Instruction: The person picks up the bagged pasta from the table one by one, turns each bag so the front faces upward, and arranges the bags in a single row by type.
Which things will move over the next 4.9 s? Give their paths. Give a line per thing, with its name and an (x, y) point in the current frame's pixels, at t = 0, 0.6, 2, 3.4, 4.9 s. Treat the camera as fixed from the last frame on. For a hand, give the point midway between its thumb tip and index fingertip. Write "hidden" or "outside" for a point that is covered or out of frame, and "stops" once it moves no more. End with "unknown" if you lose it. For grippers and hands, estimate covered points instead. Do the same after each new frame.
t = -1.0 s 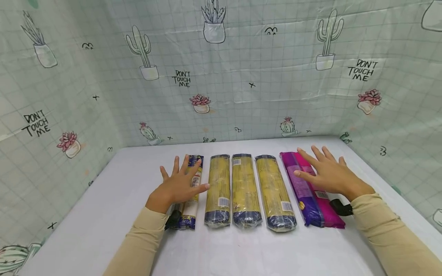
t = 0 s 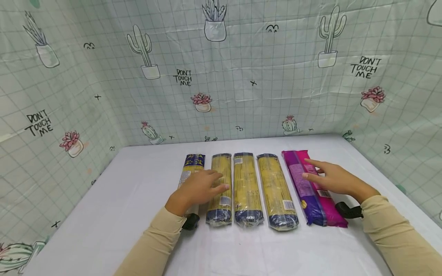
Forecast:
left hand: (228, 180) (256, 187) (313, 213) (314, 214) (319, 200)

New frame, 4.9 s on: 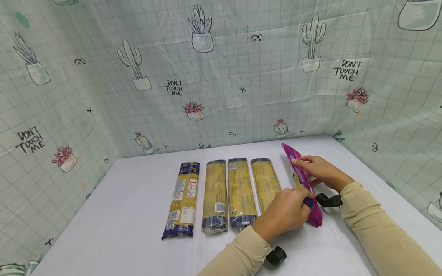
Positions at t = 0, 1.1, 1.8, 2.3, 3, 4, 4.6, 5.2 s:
pink and purple pasta bag: (303, 182) (301, 181) (301, 181) (302, 179) (303, 173) (302, 171) (299, 168) (295, 165)
left hand: (310, 200) (312, 200) (313, 193) (312, 190) (300, 182) (300, 185) (297, 181) (294, 178)
right hand: (294, 161) (298, 162) (296, 162) (299, 160) (302, 154) (299, 152) (299, 153) (293, 159)

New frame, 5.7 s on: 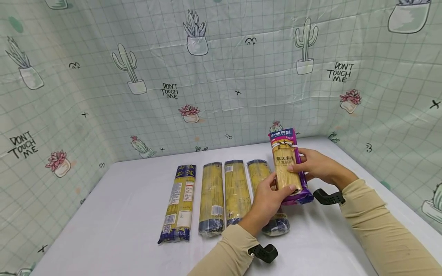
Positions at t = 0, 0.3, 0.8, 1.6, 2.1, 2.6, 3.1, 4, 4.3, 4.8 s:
pink and purple pasta bag: (289, 166) (290, 166) (292, 168) (302, 170) (304, 174) (306, 176) (304, 179) stops
left hand: (290, 176) (286, 177) (289, 178) (299, 177) (307, 181) (311, 187) (311, 191) (299, 188) (289, 186) (270, 186)
right hand: (288, 160) (290, 158) (292, 159) (305, 161) (305, 165) (308, 167) (307, 171) (308, 168) (306, 164) (292, 165)

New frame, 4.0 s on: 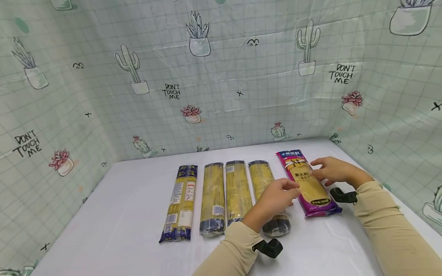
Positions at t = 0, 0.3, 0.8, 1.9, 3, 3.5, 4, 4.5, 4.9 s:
left hand: (300, 188) (290, 187) (272, 186) (259, 197) (270, 194) (275, 195) (275, 198) (272, 198) (270, 198)
right hand: (309, 169) (307, 165) (293, 166) (271, 179) (271, 182) (270, 180) (273, 180) (272, 177) (271, 176)

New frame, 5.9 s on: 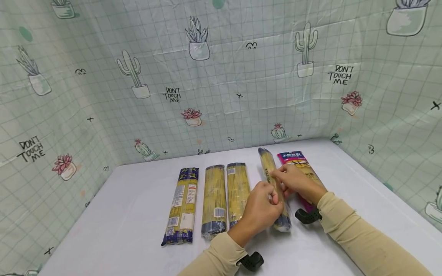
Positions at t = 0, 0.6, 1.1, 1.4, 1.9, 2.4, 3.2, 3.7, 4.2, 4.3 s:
clear spaghetti bag with blue ends: (274, 189) (274, 186) (273, 184) stops
left hand: (277, 204) (277, 200) (275, 189) (267, 184) (272, 189) (274, 191) (271, 192) (270, 190) stops
right hand: (273, 175) (275, 172) (276, 169) (276, 167) (277, 164) (274, 165) (270, 171) stops

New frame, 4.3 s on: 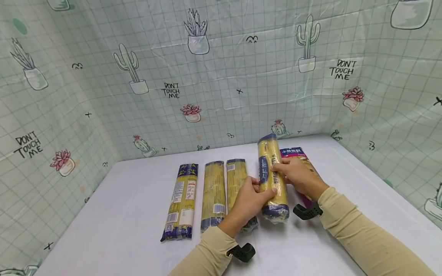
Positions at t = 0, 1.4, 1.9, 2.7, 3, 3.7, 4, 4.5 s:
clear spaghetti bag with blue ends: (273, 178) (274, 174) (274, 175) (274, 176) (275, 175) (277, 183) stops
left hand: (269, 185) (272, 188) (272, 188) (274, 186) (277, 188) (277, 194) (276, 193) (266, 193)

